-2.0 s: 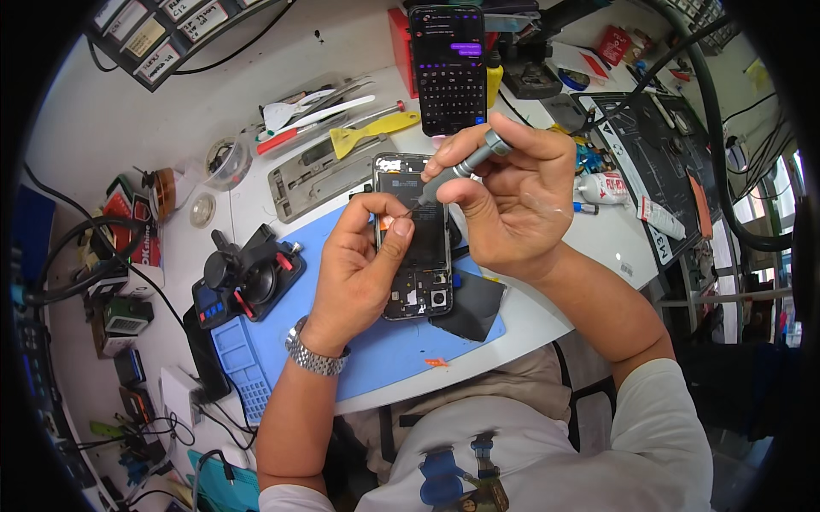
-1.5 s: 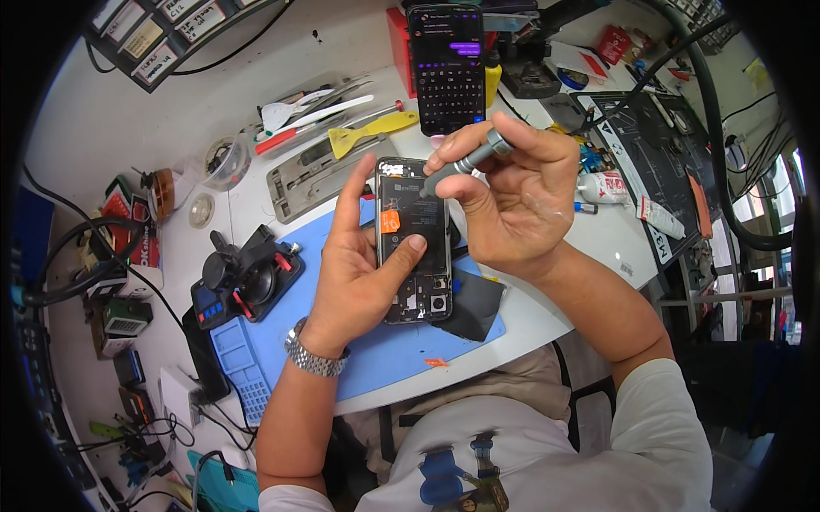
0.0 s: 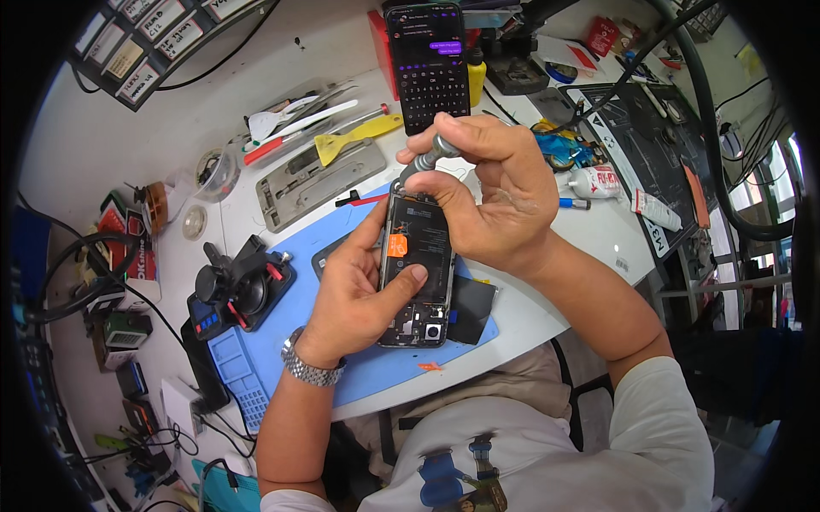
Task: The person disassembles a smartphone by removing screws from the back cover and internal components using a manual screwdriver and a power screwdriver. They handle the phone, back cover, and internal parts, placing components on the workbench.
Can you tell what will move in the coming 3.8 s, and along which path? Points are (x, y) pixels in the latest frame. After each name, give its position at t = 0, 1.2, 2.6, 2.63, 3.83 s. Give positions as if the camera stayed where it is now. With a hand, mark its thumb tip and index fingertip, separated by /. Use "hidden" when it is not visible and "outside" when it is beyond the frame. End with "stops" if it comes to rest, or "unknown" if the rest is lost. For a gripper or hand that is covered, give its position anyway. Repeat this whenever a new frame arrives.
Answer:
opened smartphone with exposed battery and orange tab: (418, 266) (414, 284) (425, 280) (424, 278) (412, 261)
gray metal precision screwdriver: (424, 161) (398, 216) (491, 112) (486, 114) (481, 132)
left hand: (430, 273)/(403, 200) (428, 280)/(414, 214) (431, 291)/(423, 216) (429, 286)/(422, 213) (412, 267)/(393, 198)
right hand: (414, 174)/(432, 122) (415, 229)/(350, 172) (465, 115)/(455, 98) (462, 120)/(451, 107) (462, 134)/(464, 127)

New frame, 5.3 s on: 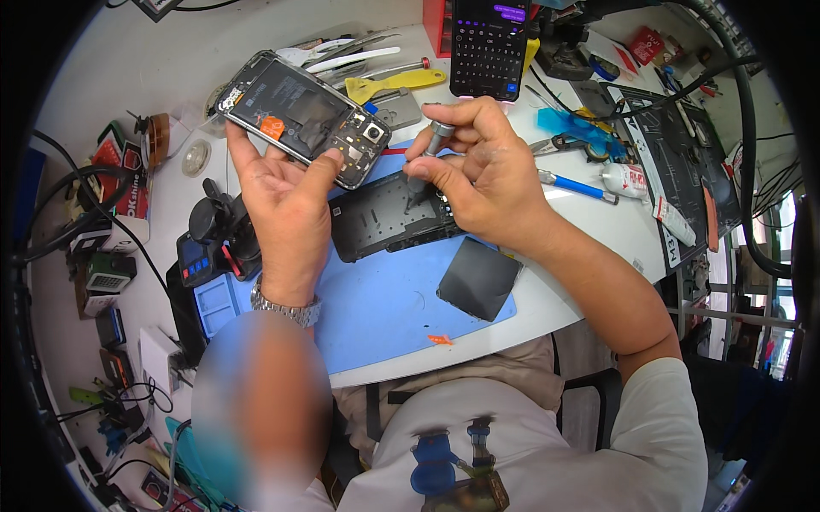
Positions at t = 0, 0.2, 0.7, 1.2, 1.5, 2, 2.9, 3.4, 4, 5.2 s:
opened smartphone with exposed battery and orange tab: (304, 118) (315, 122) (356, 135) (357, 135) (363, 136) (385, 145) (386, 145) (372, 142) (370, 146) (379, 145)
gray metal precision screwdriver: (429, 154) (442, 141) (485, 109) (482, 110) (475, 114) (460, 121) (450, 165) (446, 174) (441, 183) (446, 170)
left hand: (333, 153)/(249, 106) (335, 155)/(265, 104) (365, 173)/(310, 102) (367, 173)/(316, 103) (372, 175)/(323, 103) (388, 193)/(332, 106) (395, 197)/(332, 108) (396, 195)/(320, 116) (395, 189)/(322, 115) (395, 189)/(336, 103)
right hand: (419, 160)/(428, 113) (431, 148)/(450, 92) (487, 99)/(525, 66) (481, 98)/(518, 68) (482, 100)/(512, 65) (465, 116)/(495, 71) (436, 184)/(457, 140) (418, 208)/(438, 170) (422, 191)/(449, 151) (424, 196)/(466, 136)

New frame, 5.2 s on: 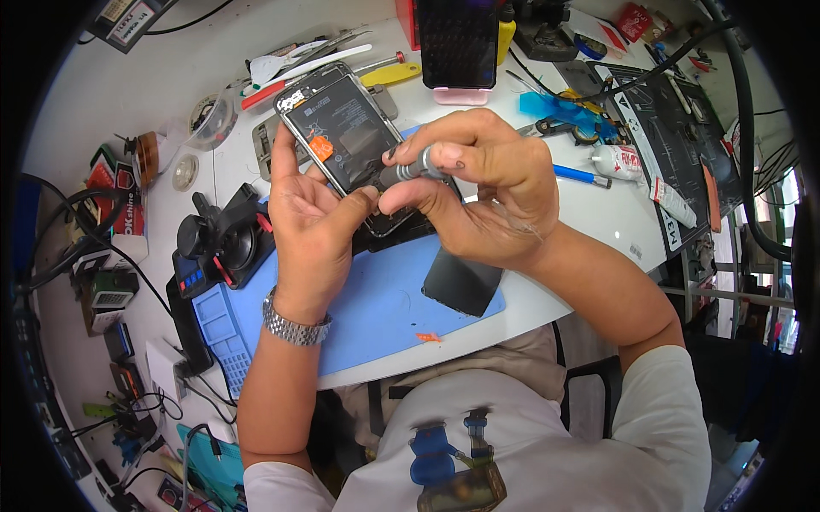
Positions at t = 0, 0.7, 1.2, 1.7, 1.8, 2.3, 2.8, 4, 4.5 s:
opened smartphone with exposed battery and orange tab: (352, 147) (263, 129) (228, 126) (225, 125) (227, 126) (239, 125) (249, 127) stops
gray metal precision screwdriver: (410, 169) (436, 123) (398, 157) (414, 134) (427, 153) (439, 178) (445, 183) (491, 111) (526, 72)
black phone back cover: (391, 234) (391, 234) (391, 234) (391, 234) (391, 234) (371, 212) (379, 225) (398, 175) (407, 91)
left hand: (371, 190)/(308, 108) (299, 160)/(210, 117) (273, 160)/(174, 120) (276, 156)/(173, 119) (276, 156)/(176, 117) (281, 156)/(183, 118) (285, 160)/(191, 117) stops
right hand: (396, 196)/(419, 134) (423, 141)/(443, 74) (396, 163)/(416, 119) (411, 134)/(428, 92) (413, 142)/(410, 113) (469, 226)/(466, 208) (468, 226)/(468, 209) (454, 120)/(457, 113) (487, 70)/(486, 63)

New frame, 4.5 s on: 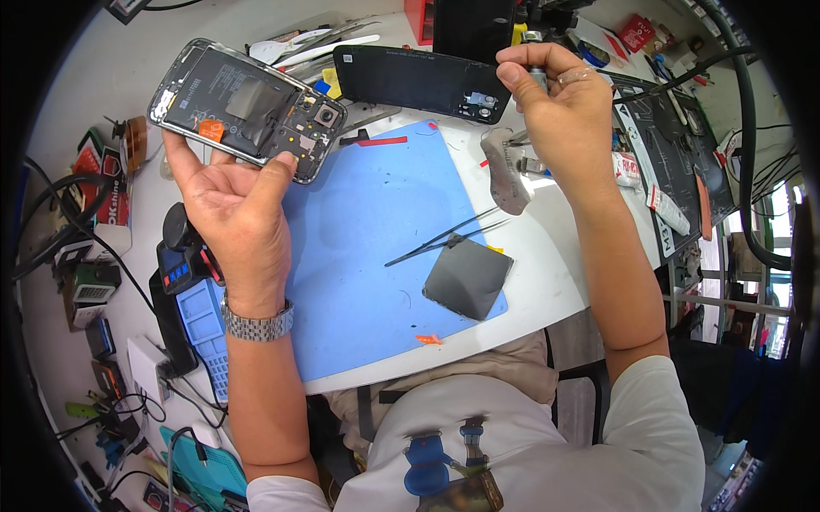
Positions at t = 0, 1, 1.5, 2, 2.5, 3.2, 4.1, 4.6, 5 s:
opened smartphone with exposed battery and orange tab: (247, 110) (273, 118) (307, 118) (356, 131) stops
gray metal precision screwdriver: (538, 74) (408, 136) (448, 103) (439, 116) (433, 121) (405, 154) (410, 149) (418, 152) (416, 159)
left hand: (288, 150)/(188, 99) (296, 166)/(211, 108) (297, 153)/(250, 96) (346, 163)/(311, 96) (352, 162)/(310, 96) (355, 166)/(314, 99) (357, 167)/(305, 102) stops
right hand: (499, 69)/(498, 62) (394, 154)/(398, 81) (423, 121)/(481, 51) (423, 131)/(478, 54) (416, 144)/(469, 60) (398, 190)/(422, 112) (397, 195)/(434, 113) (408, 179)/(442, 105) (402, 191)/(441, 113)

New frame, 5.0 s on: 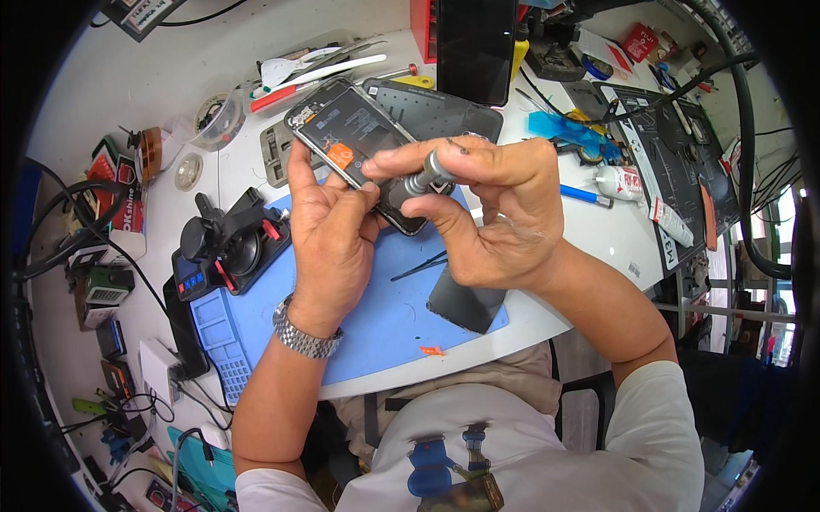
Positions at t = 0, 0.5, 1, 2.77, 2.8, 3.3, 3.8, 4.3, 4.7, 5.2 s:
opened smartphone with exposed battery and orange tab: (365, 151) (367, 152) (367, 153) (327, 146) (327, 146) (327, 142) (339, 145) (329, 148) stops
gray metal precision screwdriver: (418, 183) (419, 183) (429, 189) (430, 149) (430, 149) (424, 165) (404, 206) (397, 185) hidden hidden
left hand: (364, 188)/(316, 123) (365, 187)/(314, 127) (365, 186)/(320, 123) (360, 182)/(282, 122) (359, 180)/(283, 122) (361, 178)/(282, 118) (378, 201)/(284, 121) (364, 208)/(282, 133) (350, 202)/(277, 140) (345, 202)/(273, 139)
right hand: (407, 210)/(438, 142) (408, 204)/(439, 141) (405, 208)/(432, 138) (419, 165)/(460, 92) (418, 166)/(459, 93) (408, 193)/(444, 121) (400, 225)/(412, 183) (390, 216)/(412, 164) (387, 243)/(389, 214) (387, 244)/(389, 211)

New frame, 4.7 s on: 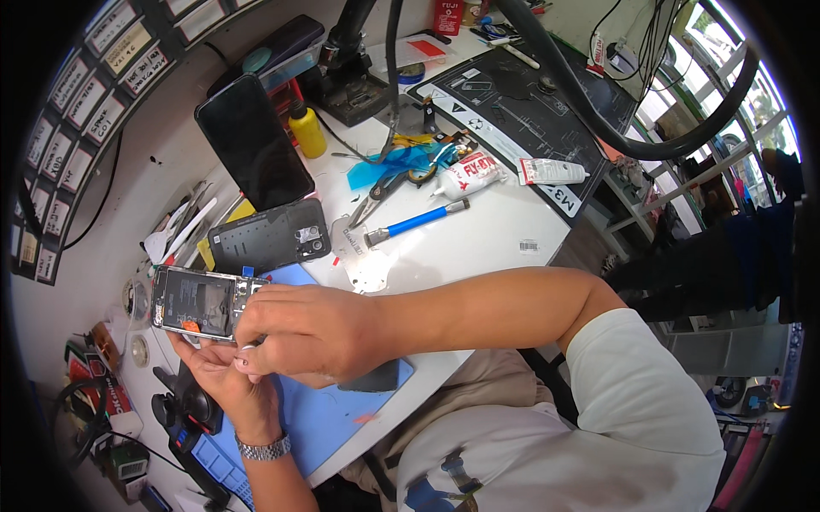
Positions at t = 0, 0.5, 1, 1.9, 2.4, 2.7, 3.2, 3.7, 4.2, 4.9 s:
opened smartphone with exposed battery and orange tab: (211, 307) (213, 305) (216, 304) (144, 333) (129, 344) (134, 341) (140, 341) (144, 337) (146, 336) (153, 332)
gray metal precision screwdriver: hidden hidden hidden (264, 249) (303, 211) (317, 225) (314, 225) (311, 238) (314, 225) (306, 206)
black phone back cover: (269, 238) (269, 238) (269, 238) (269, 238) (267, 240) (272, 236) (271, 236) (272, 239) (275, 252) (242, 252)
left hand: (243, 338)/(179, 309) (240, 339)/(176, 310) (255, 334)/(182, 306) (186, 342)/(121, 331) (157, 363)/(107, 340) (161, 359)/(111, 331) (176, 348)/(120, 323) (178, 350)/(121, 324) (181, 349)/(124, 324) (187, 347)/(129, 317)
right hand: (264, 368)/(233, 363) (264, 369)/(240, 356) (271, 350)/(237, 343) (262, 273)/(255, 206) (301, 226)/(285, 186) (318, 239)/(305, 192) (321, 249)/(299, 201) (326, 253)/(299, 204) (328, 261)/(303, 212) (264, 239)/(277, 225)

